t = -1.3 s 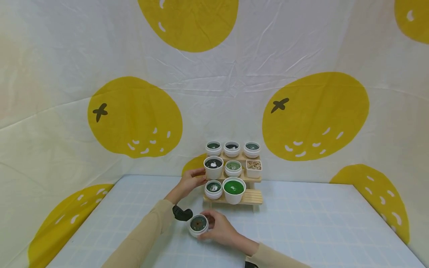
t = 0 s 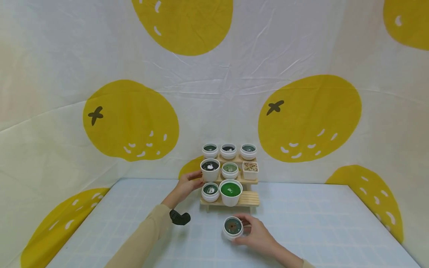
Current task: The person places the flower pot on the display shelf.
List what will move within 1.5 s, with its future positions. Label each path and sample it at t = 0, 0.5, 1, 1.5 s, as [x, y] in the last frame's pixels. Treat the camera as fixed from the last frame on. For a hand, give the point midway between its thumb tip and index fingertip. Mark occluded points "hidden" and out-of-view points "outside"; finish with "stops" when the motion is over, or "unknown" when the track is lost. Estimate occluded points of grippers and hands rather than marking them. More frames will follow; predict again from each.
small round white flower pot with dark green and brown top: [233, 228] [251, 219] [257, 209] [252, 196]
right hand: [232, 231] [251, 222] [258, 210] [252, 198]

